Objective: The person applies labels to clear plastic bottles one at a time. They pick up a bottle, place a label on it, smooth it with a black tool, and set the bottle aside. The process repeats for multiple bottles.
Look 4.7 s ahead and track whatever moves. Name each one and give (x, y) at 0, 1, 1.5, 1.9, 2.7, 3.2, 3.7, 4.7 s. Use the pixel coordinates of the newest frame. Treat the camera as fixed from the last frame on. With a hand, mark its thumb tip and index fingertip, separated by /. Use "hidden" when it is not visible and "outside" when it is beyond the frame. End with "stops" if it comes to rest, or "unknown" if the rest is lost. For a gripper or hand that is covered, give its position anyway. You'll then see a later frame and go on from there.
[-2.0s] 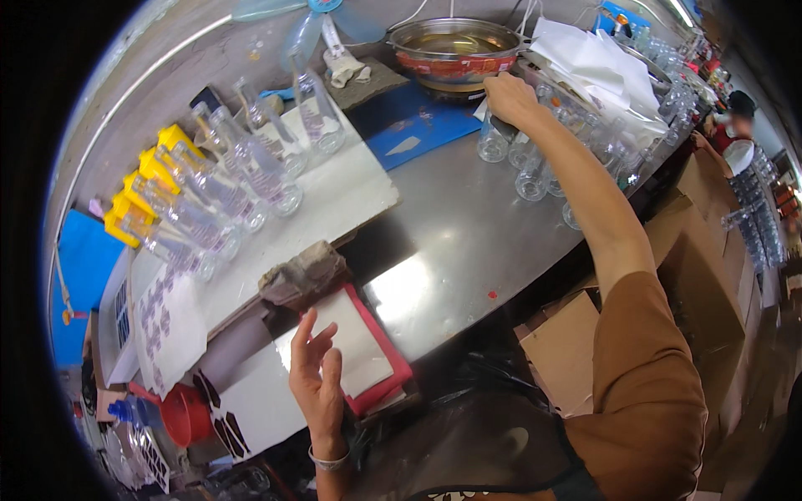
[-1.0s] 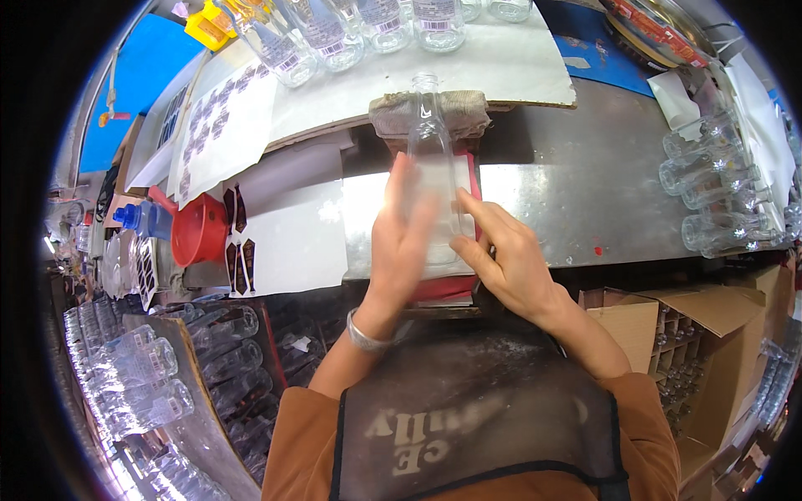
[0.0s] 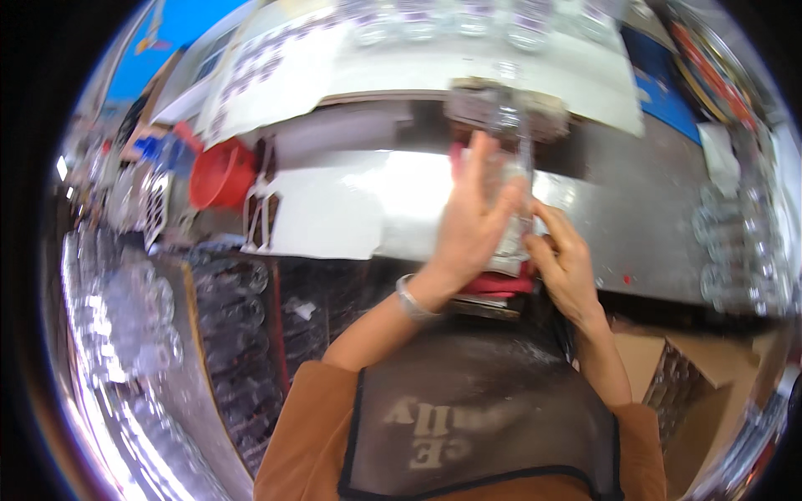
black squeegee card: hidden hidden hidden hidden (544, 216) (544, 216) (562, 246) (550, 283)
black tie-shaped label: hidden (299, 186) (308, 240) (462, 130) (572, 180) (582, 176) (562, 197) (562, 195)
left hand: (518, 182)/(479, 137) (354, 230)/(328, 195) (321, 262)/(321, 253) (410, 138)/(429, 134) (504, 189)/(511, 128) (506, 188)/(503, 122) (491, 194)/(469, 139) (492, 116)/(486, 126)
right hand: (525, 242)/(529, 207) (571, 219)/(566, 202) (573, 234)/(568, 213) (520, 258)/(534, 205) (522, 128)/(518, 141) (521, 127)/(519, 139) (534, 165)/(522, 163) (520, 222)/(524, 184)

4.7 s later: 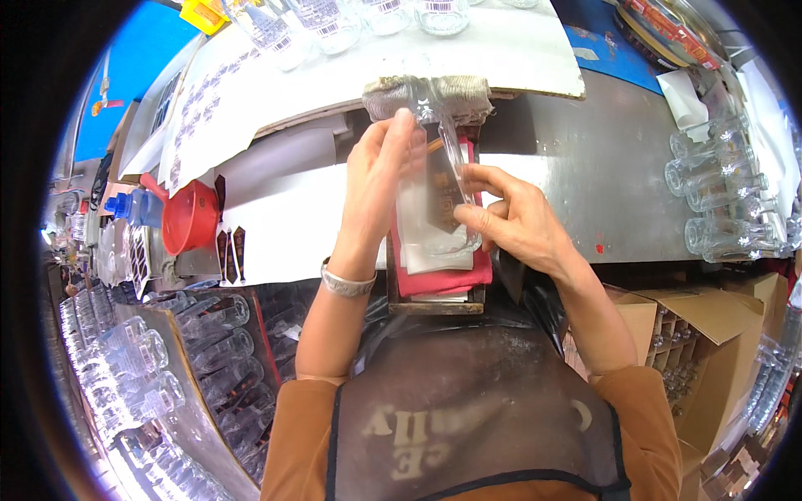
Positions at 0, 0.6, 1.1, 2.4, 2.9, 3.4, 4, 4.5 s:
black squeegee card: (508, 269) (508, 275) (536, 189) (443, 97) (467, 83) (426, 93) (471, 200) (494, 263)
left hand: (406, 114)/(412, 123) (418, 108)/(416, 122) (437, 129)/(418, 120) (437, 127)/(420, 121) (428, 121)/(422, 121) (452, 266)/(395, 169) (442, 254)/(406, 176) (423, 205)/(405, 162)
right hand: (461, 214)/(463, 172) (460, 217)/(465, 176) (547, 147)/(525, 152) (450, 90)/(440, 63) (468, 77)/(462, 55) (437, 98)/(423, 75) (486, 304)/(467, 299) (456, 203)/(465, 184)

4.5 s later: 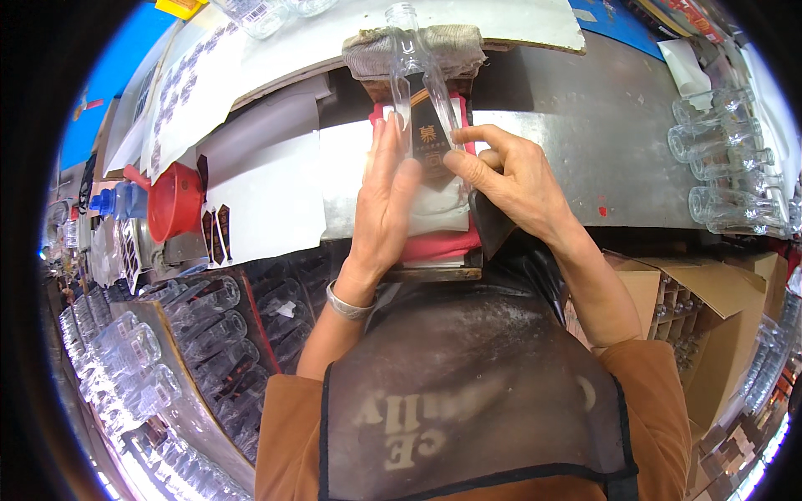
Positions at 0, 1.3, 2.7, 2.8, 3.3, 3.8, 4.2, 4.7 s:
black squeegee card: (491, 225) hidden hidden hidden (494, 191) hidden hidden hidden
black tie-shaped label: (427, 138) (428, 112) (436, 125) (437, 126) (436, 147) (429, 124) hidden hidden
barcode label: hidden hidden hidden hidden hidden hidden (173, 111) (199, 112)
left hand: (413, 164)/(392, 121) (390, 169)/(359, 119) (338, 118)/(355, 100) (339, 132)/(347, 111) (443, 211)/(382, 125) (448, 214)/(394, 137) (212, 95)/(179, 95) (213, 135)/(202, 114)
right hand: (448, 161)/(458, 142) (438, 162)/(407, 155) (435, 185)/(417, 177) (435, 216)/(413, 209) (509, 173)/(491, 172) (482, 195)/(484, 148) (510, 165)/(511, 134) (487, 214)/(491, 140)

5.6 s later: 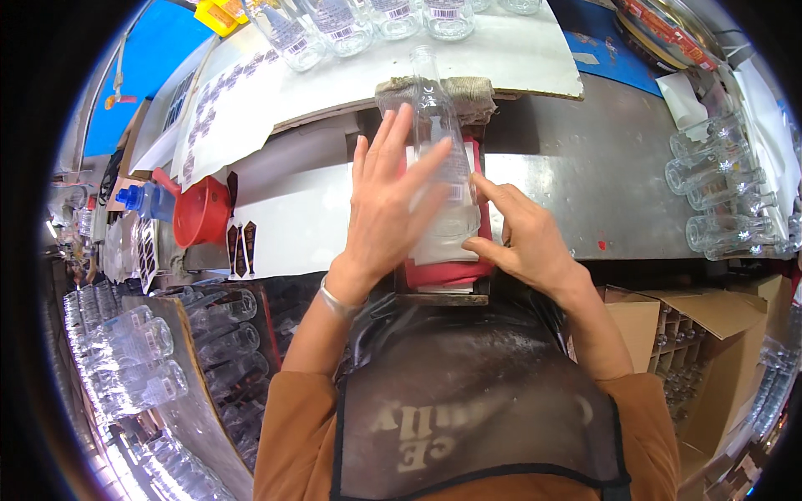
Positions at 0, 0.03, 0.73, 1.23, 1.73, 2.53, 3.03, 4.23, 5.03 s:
clear bottle: (441, 157) (441, 156) (442, 150) (443, 152) (444, 149) (448, 152) (441, 162) (457, 170) outside
black squeegee card: hidden hidden (498, 240) (525, 208) (480, 155) (412, 217) (490, 123) (532, 178) outside
barcode label: (445, 173) (445, 172) (445, 166) (447, 170) (448, 171) (449, 148) (442, 178) (458, 192) outside
left hand: (442, 185)/(447, 141) (441, 186)/(445, 142) (437, 187)/(437, 140) (441, 189)/(438, 143) (444, 191)/(429, 137) (455, 245)/(392, 159) (437, 248)/(397, 167) (441, 177)/(429, 135) (431, 193)/(427, 146)
right hand: (474, 239)/(477, 176) (477, 236)/(479, 177) (455, 177)/(461, 148) (517, 139)/(499, 150) (495, 137)/(489, 113) (443, 185)/(425, 172) (494, 162)/(493, 143) (483, 104)/(470, 86) outside

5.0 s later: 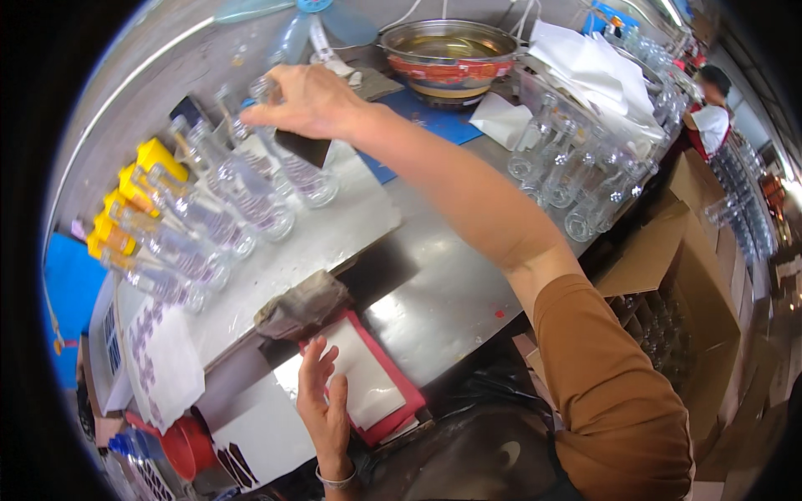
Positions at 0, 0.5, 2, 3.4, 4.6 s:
clear bottle: (549, 160) (549, 160) (452, 274) (341, 334) (360, 308)
black squeegee card: (305, 145) hidden (529, 254) hidden hidden
black tie-shaped label: (242, 463) (242, 463) (242, 463) (242, 463) (265, 459)
left hand: (339, 377)/(316, 341) (309, 374)/(291, 348) (401, 376)/(351, 322) (346, 366)/(302, 340) (302, 465)/(273, 455)
right hand: (250, 117)/(285, 90) (475, 144)/(480, 140) (435, 206)/(437, 186) (377, 379)/(368, 351) (392, 366)/(381, 339)

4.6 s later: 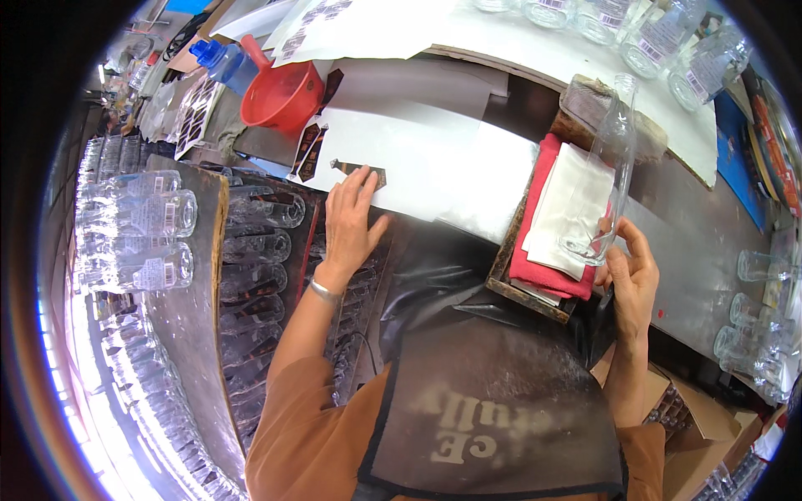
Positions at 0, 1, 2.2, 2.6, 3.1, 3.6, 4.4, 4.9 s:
black squeegee card: hidden hidden (597, 298) (591, 299) (617, 280) (629, 223) (652, 197) (644, 129)
black tie-shaped label: (361, 173) (626, 194) (625, 197) (621, 195) (627, 200) (630, 203) (640, 202) (633, 202)
left hand: (381, 213)/(372, 178) (576, 246)/(592, 231) (577, 204)/(568, 154) (575, 207)/(569, 155) (577, 204)/(572, 142) (597, 192)/(611, 143) stops
right hand: (607, 247)/(611, 219) (617, 216)/(608, 196) (603, 221)/(600, 201) (591, 223)/(599, 204) (618, 198)/(610, 185) (619, 138)/(606, 170) (671, 175)/(656, 165) (650, 122)/(642, 96)

